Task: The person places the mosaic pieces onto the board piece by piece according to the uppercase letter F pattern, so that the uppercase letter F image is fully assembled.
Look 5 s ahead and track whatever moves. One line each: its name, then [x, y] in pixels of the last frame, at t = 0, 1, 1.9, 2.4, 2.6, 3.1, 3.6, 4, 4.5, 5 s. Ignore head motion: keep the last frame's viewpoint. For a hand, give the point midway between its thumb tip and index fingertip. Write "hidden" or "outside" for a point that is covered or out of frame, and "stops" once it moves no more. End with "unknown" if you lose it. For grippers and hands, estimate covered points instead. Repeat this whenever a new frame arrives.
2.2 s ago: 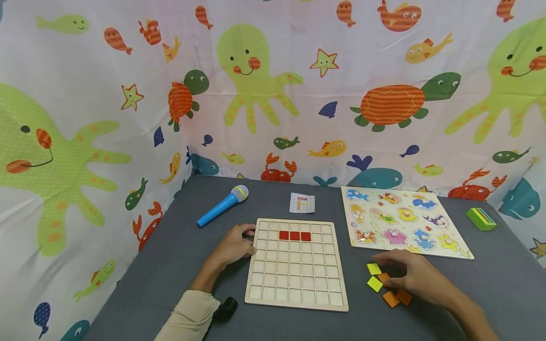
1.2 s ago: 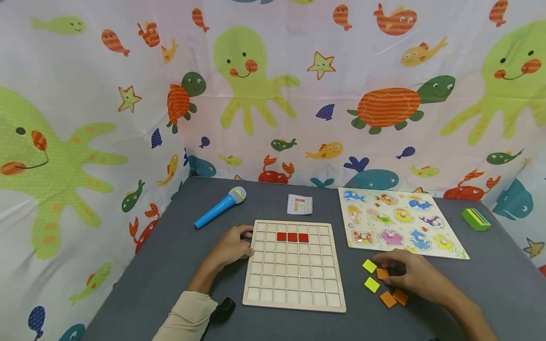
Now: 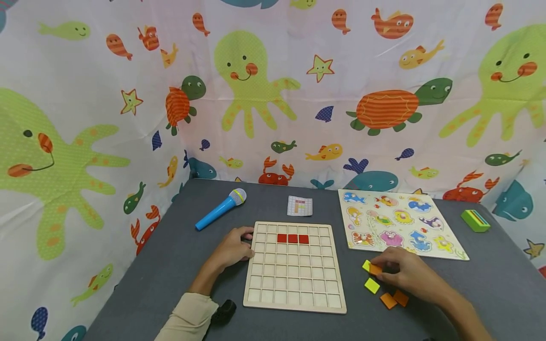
orange square mosaic tile: [375, 270] [344, 258] [313, 254] [298, 251] [292, 249] [285, 248] stops
right hand: [372, 269] [340, 256] [311, 253] [297, 251] [292, 248] [285, 248] [282, 246] [283, 246] [282, 246] [290, 250]

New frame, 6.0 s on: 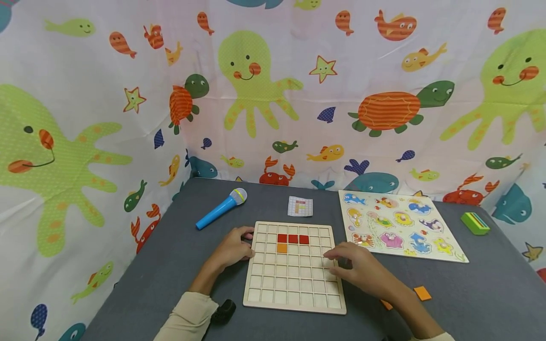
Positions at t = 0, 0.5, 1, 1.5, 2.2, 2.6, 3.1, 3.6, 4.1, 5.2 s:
orange square mosaic tile: [400, 299] [400, 299] [400, 299] [400, 299] [400, 299] [400, 299] [400, 295] [394, 285] [380, 279] [336, 268]
right hand: [327, 261] [355, 268] [374, 277] [385, 282] [392, 287] [395, 289] [395, 289] [390, 282] [376, 277] [332, 267]

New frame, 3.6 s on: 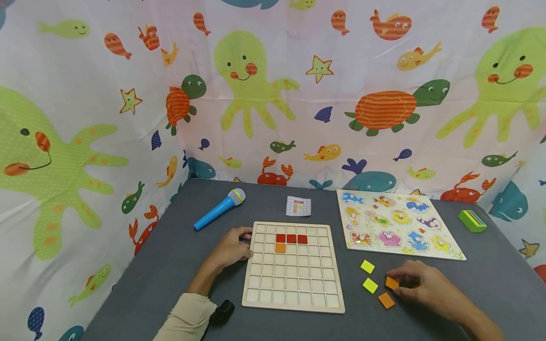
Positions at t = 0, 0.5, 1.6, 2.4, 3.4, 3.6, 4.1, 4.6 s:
orange square mosaic tile: [392, 283] [378, 277] [334, 267] [304, 261] [283, 258] stops
right hand: [389, 280] [374, 276] [330, 266] [304, 261] [283, 256] stops

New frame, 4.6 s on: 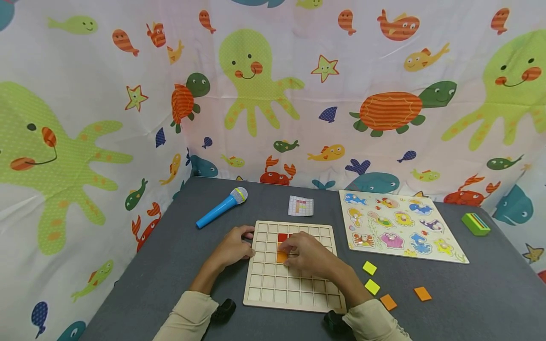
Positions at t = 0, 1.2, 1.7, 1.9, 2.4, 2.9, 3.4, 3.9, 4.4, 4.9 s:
right hand: [283, 255] [314, 262] [336, 268] [343, 271] [359, 279] [371, 287] [378, 291] [385, 298] stops

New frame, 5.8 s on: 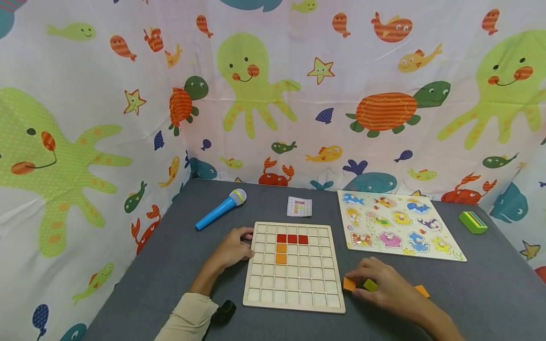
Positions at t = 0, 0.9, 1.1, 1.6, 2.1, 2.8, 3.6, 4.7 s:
orange square mosaic tile: [349, 284] [317, 277] [309, 275] [293, 273] [284, 271] stops
right hand: [347, 284] [315, 276] [308, 275] [293, 273] [286, 270] [282, 269] [291, 267] [345, 270]

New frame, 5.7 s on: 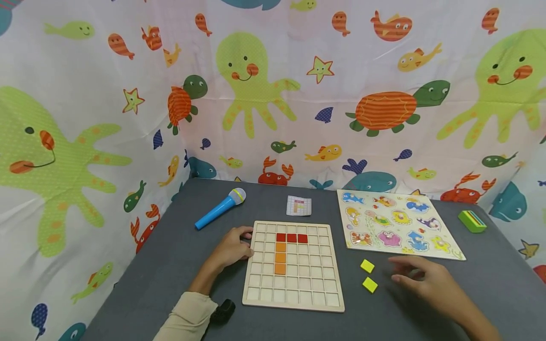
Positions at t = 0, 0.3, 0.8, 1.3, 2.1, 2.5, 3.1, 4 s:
orange square mosaic tile: [420, 292] [420, 292] [420, 292] [420, 292] [418, 286] [409, 281] [382, 281] [338, 277]
right hand: [390, 268] [397, 268] [407, 272] [414, 280] [414, 284] [405, 279] [379, 280] [335, 274]

